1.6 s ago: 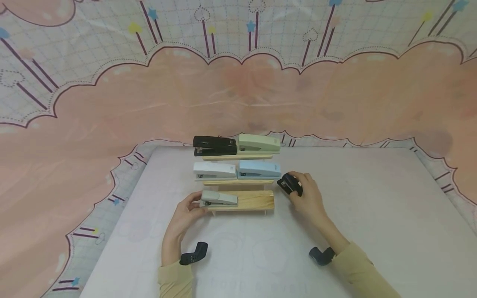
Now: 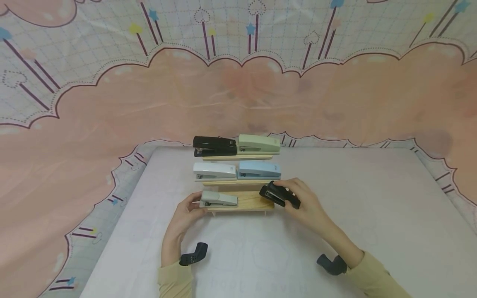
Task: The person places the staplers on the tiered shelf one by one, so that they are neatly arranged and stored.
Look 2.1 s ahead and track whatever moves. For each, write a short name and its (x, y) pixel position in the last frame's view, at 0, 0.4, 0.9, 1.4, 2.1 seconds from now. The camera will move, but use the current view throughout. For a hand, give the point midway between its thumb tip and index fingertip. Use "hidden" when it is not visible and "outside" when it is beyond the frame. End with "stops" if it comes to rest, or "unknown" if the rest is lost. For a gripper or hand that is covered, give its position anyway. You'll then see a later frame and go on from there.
small black stapler: (279, 195) (272, 197) (264, 199) (259, 199) (255, 199)
right hand: (275, 192) (267, 193) (259, 196) (254, 196) (250, 195)

